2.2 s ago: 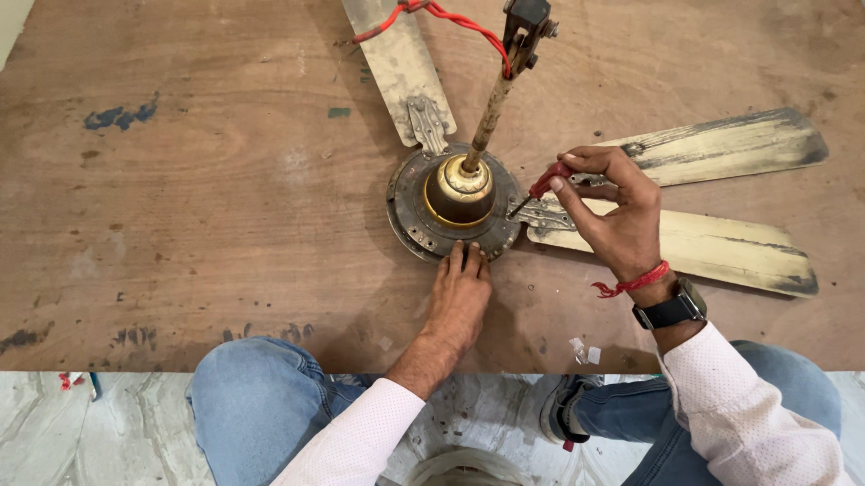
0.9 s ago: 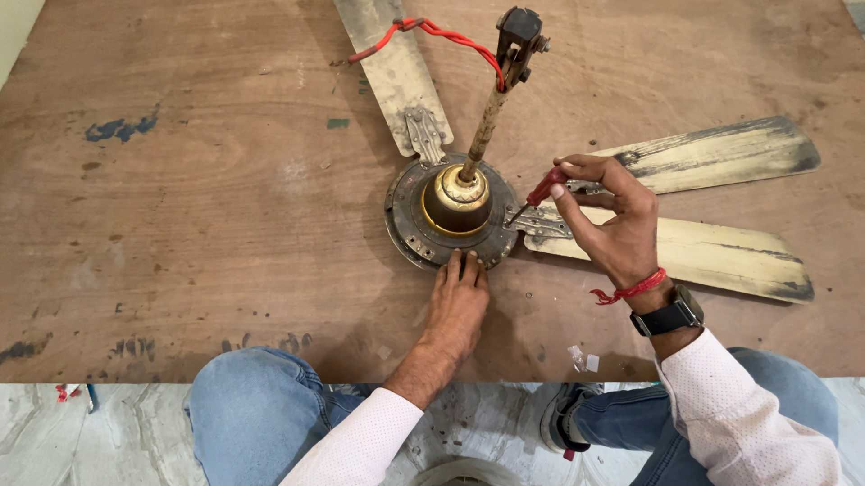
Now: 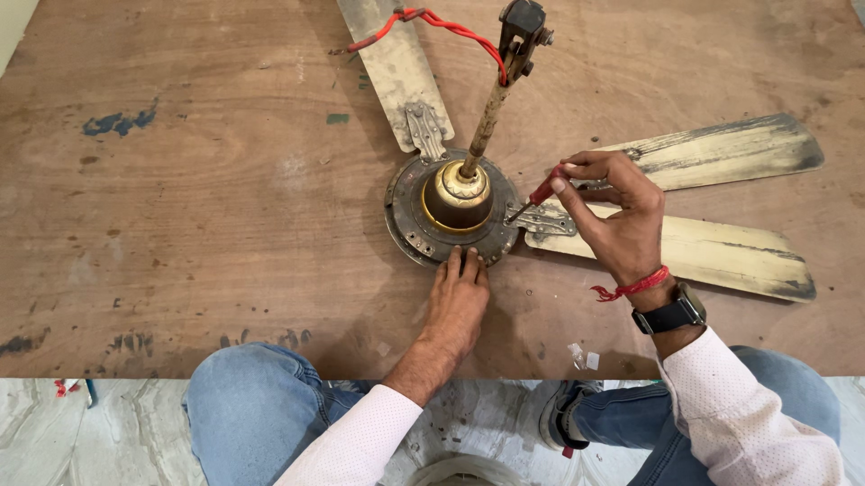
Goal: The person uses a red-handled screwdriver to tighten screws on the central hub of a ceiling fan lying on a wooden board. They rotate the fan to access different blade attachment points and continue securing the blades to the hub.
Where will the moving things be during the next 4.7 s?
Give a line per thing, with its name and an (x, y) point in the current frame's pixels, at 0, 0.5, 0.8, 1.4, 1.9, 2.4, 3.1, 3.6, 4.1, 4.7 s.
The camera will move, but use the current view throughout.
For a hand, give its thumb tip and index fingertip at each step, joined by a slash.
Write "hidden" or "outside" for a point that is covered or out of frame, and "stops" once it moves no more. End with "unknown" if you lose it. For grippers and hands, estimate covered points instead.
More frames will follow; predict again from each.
right hand: (556, 181)/(565, 172) (559, 181)/(567, 171) (560, 180)/(567, 171) (561, 178)/(567, 171) (561, 177)/(569, 166) (561, 178)/(569, 165) (562, 179)/(569, 164) (560, 179)/(567, 154) (552, 189)/(563, 161) (549, 187)/(566, 166)

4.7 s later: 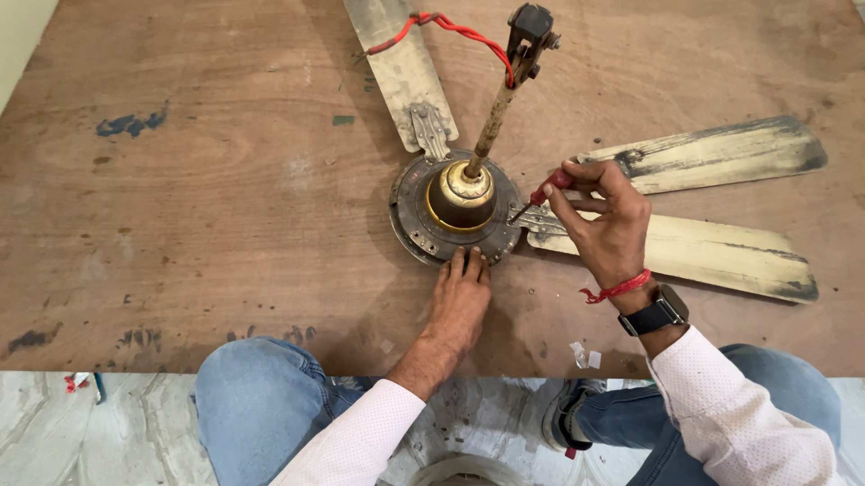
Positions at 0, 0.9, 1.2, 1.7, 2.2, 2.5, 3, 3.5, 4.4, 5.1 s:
red-handled screwdriver: (537, 197) (554, 258) (563, 301) (578, 330) (553, 310) (553, 312) (554, 308) (559, 296) (553, 267) (557, 264)
ceiling fan with brass hub and downrod: (459, 205) (461, 213) (458, 213) (457, 206) (462, 205) (463, 208) (465, 203) (472, 195) (466, 184) (460, 180)
left hand: (465, 306)/(481, 257) (479, 298)/(489, 256) (493, 314)/(496, 254) (503, 290)/(502, 253) (421, 226)/(419, 231) (423, 234)/(425, 239) (446, 244)/(435, 249) (447, 237)/(441, 238) (448, 232)/(438, 227) (451, 233)/(432, 245)
right hand: (549, 189)/(565, 168) (569, 212)/(573, 191) (553, 231)/(541, 227) (534, 254)/(519, 264) (516, 247)/(509, 254) (513, 246)/(513, 247) (525, 237)/(522, 232) (525, 233)/(521, 234) (526, 212)/(520, 214) (522, 206)/(519, 208)

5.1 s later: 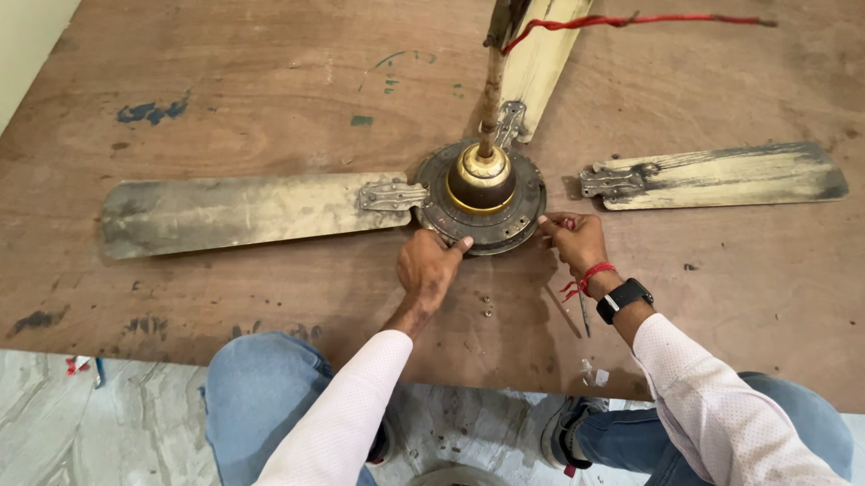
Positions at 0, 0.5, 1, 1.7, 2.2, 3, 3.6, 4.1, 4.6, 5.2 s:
red-handled screwdriver: (578, 281) (621, 261) (671, 237) (604, 241) (557, 244) (554, 249) stops
worn cream fan blade: (716, 177) (659, 154) (582, 153) (542, 177) (568, 173) (572, 186) (565, 187) (569, 190) stops
left hand: (469, 244)/(449, 255) (474, 264)/(486, 254) (488, 275)/(492, 269) (496, 280)/(498, 276) (488, 289)/(499, 277) (491, 286)/(499, 269) (495, 286)/(504, 272) (493, 287)/(503, 273) (493, 286)/(503, 274) (487, 293)/(507, 249)
right hand: (543, 220)/(540, 222) (591, 203)/(595, 164) (569, 228)/(575, 197) (522, 254)/(537, 223) stops

